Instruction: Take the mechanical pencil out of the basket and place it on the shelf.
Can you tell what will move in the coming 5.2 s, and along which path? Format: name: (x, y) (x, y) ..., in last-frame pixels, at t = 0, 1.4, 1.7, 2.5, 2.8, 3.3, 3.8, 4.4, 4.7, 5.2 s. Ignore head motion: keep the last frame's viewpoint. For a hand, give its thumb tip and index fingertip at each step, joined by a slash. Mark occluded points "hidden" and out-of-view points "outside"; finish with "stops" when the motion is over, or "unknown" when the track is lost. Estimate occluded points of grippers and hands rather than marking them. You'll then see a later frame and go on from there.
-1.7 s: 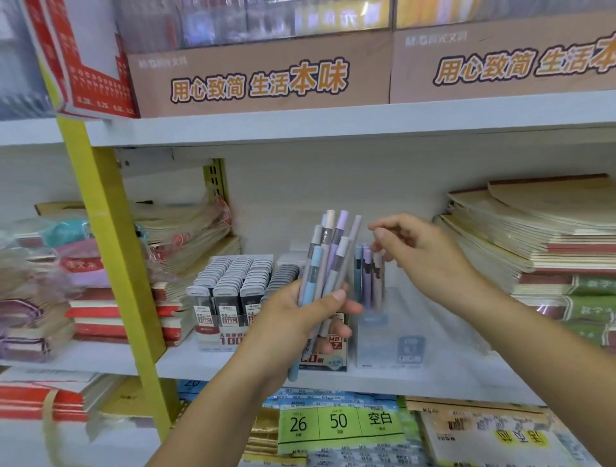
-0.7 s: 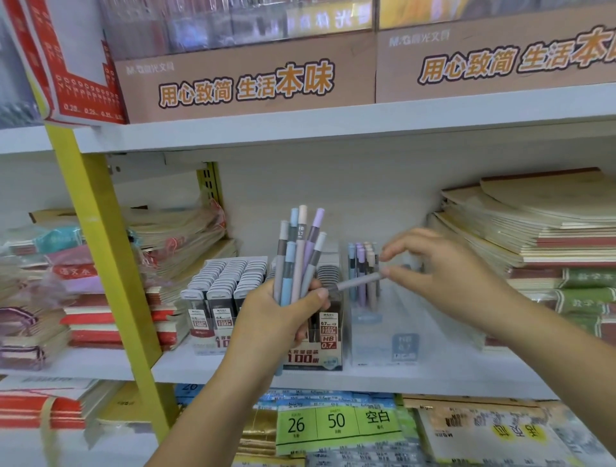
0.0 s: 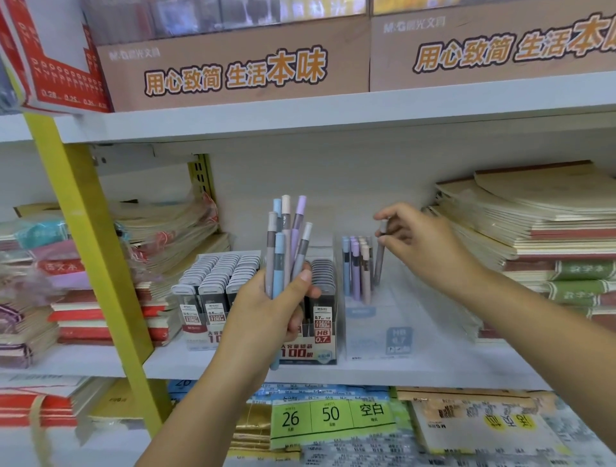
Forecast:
light gray mechanical pencil: (299, 260) (354, 266) (395, 232) (380, 257) (380, 266) hidden hidden hidden hidden hidden
purple mechanical pencil: (295, 236) (333, 258) (306, 257) (308, 257) (309, 259) (338, 263) (368, 265) (353, 274) (356, 278) (356, 278)
pale pink mechanical pencil: (287, 241) (318, 255) (289, 254) (294, 248) (294, 252) (322, 264) (301, 271) (301, 270) (321, 267) (398, 238)
light blue mechanical pencil: (278, 226) (312, 239) (282, 239) (287, 241) (289, 243) (316, 248) (295, 261) (291, 269) (310, 269) (314, 273)
light blue mechanical pencil: (278, 281) (306, 291) (280, 290) (283, 290) (284, 294) (308, 296) (285, 305) (277, 303) (291, 304) (295, 302)
gray mechanical pencil: (269, 258) (298, 269) (272, 269) (276, 269) (277, 272) (302, 275) (281, 284) (271, 281) (286, 279) (290, 280)
left hand: (304, 269)/(310, 267) (335, 286)/(340, 283) (302, 280)/(312, 281) (304, 279)/(314, 284) (305, 282)/(318, 289) (333, 289)/(339, 286) (309, 293)/(318, 297) (298, 290)/(309, 286) (316, 293)/(326, 286) (318, 287)/(324, 286)
right hand: (378, 239)/(371, 218) (373, 226)/(372, 212) (402, 202)/(407, 189) (376, 240)/(380, 229) (374, 243)/(380, 234) (342, 244)/(335, 226) (367, 250)/(369, 234) (349, 262)/(356, 251) (348, 236)/(340, 214) (400, 220)/(401, 206)

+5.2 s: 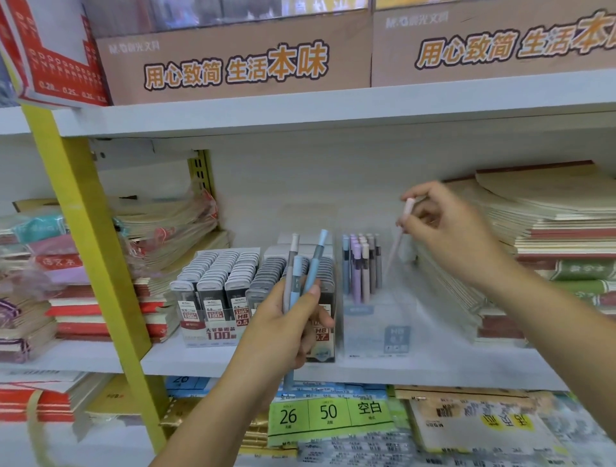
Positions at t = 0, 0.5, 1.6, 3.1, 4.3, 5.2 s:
pale pink mechanical pencil: (398, 236) (387, 253) (389, 250) hidden hidden hidden
light blue mechanical pencil: (313, 270) (314, 269) (319, 267) (348, 268) (341, 269) hidden
light blue mechanical pencil: (294, 299) (291, 298) (296, 295) (317, 298) (282, 292) (328, 298)
gray mechanical pencil: (289, 276) (286, 274) (289, 274) (311, 278) (273, 278) (321, 282)
left hand: (317, 284)/(323, 283) (311, 287)/(318, 284) (315, 284)/(321, 281) (335, 292)/(343, 287) (288, 285)/(307, 280) (335, 299)/(358, 296)
right hand: (400, 217)/(402, 203) (386, 239)/(383, 226) (387, 234)/(386, 217) (353, 252)/(342, 228) (335, 251)/(334, 230) (332, 266)/(322, 244)

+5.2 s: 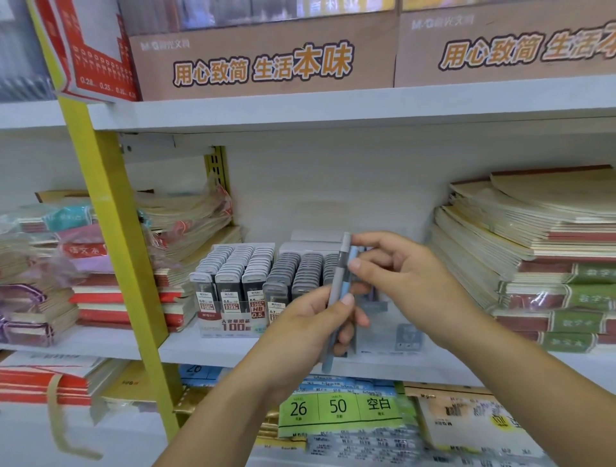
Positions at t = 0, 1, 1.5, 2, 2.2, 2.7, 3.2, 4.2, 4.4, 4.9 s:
light blue mechanical pencil: (344, 294) (361, 269) (370, 270) (363, 272) (363, 272) (363, 272) hidden hidden hidden hidden
gray mechanical pencil: (338, 277) (299, 272) (329, 275) (426, 236) (404, 262) (392, 268) hidden hidden hidden hidden
left hand: (352, 294)/(374, 292) (305, 288)/(328, 290) (331, 292)/(355, 293) (366, 304)/(358, 269) (353, 324)/(353, 296) (353, 319)/(351, 295) (334, 374)/(339, 358) outside outside outside
right hand: (350, 262)/(341, 240) (353, 257)/(363, 244) (373, 238)/(365, 227) (433, 203)/(444, 189) (403, 238)/(408, 229) (391, 251)/(391, 239) (443, 310)/(441, 293) outside outside outside

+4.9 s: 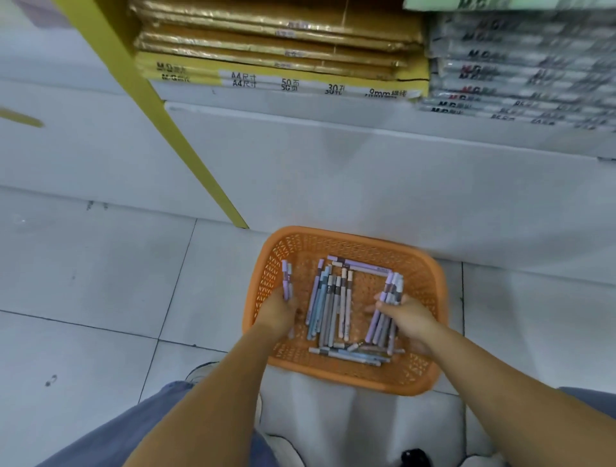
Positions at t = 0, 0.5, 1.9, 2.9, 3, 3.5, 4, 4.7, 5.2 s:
purple mechanical pencil: (287, 294) (352, 251) hidden hidden hidden hidden hidden hidden hidden
left hand: (295, 291)/(298, 293) (386, 244)/(403, 243) unknown
right hand: (378, 303)/(373, 300) (417, 227)/(412, 222) unknown

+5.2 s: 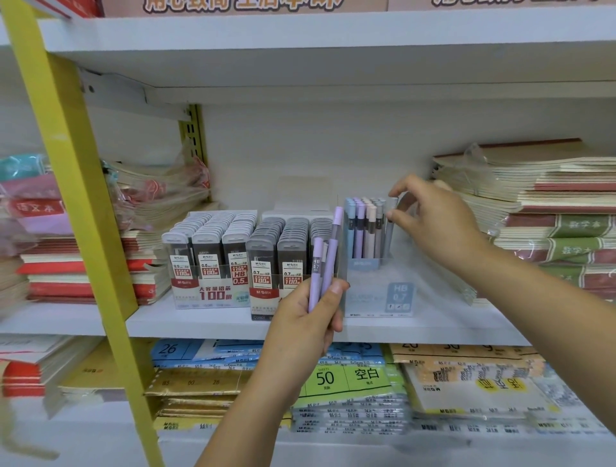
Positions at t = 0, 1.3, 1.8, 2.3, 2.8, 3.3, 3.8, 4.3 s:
purple mechanical pencil: (332, 250) (366, 232) (359, 233) (359, 234) (359, 234) (359, 234) (359, 234) hidden
light gray mechanical pencil: (322, 270) (314, 271) (318, 268) (360, 242) (396, 229) (391, 230) (386, 234) hidden
purple mechanical pencil: (315, 281) (306, 274) (308, 275) (313, 276) (312, 277) (310, 277) (314, 277) (404, 197)
left hand: (336, 281)/(353, 288) (318, 276)/(338, 275) (324, 274)/(347, 269) (328, 277)/(351, 285) (323, 277)/(347, 279) (323, 277)/(346, 279) (327, 277)/(350, 280) (338, 280)/(317, 244)
right hand: (387, 211)/(390, 200) (363, 218)/(367, 206) (362, 210)/(363, 200) (378, 202)/(377, 195) (396, 208)/(398, 204) (390, 205)/(398, 196) (387, 210)/(375, 201) (435, 161)/(435, 147)

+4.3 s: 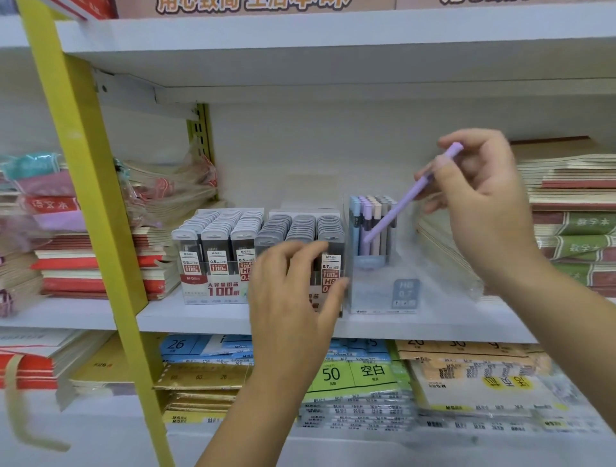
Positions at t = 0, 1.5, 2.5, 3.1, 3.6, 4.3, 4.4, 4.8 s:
bunch of pastel mechanical pencils: hidden outside outside outside outside (364, 298) (342, 261) (328, 219)
pale gray mechanical pencil: hidden hidden hidden hidden outside (414, 305) (448, 224) (410, 218)
left hand: (345, 277)/(325, 241) outside outside outside outside (366, 320)/(371, 320) (344, 284)/(351, 289) (336, 250)/(342, 254)
right hand: (443, 158)/(443, 144) outside outside outside outside (441, 258)/(440, 241) (485, 184)/(504, 167) (403, 205)/(412, 191)

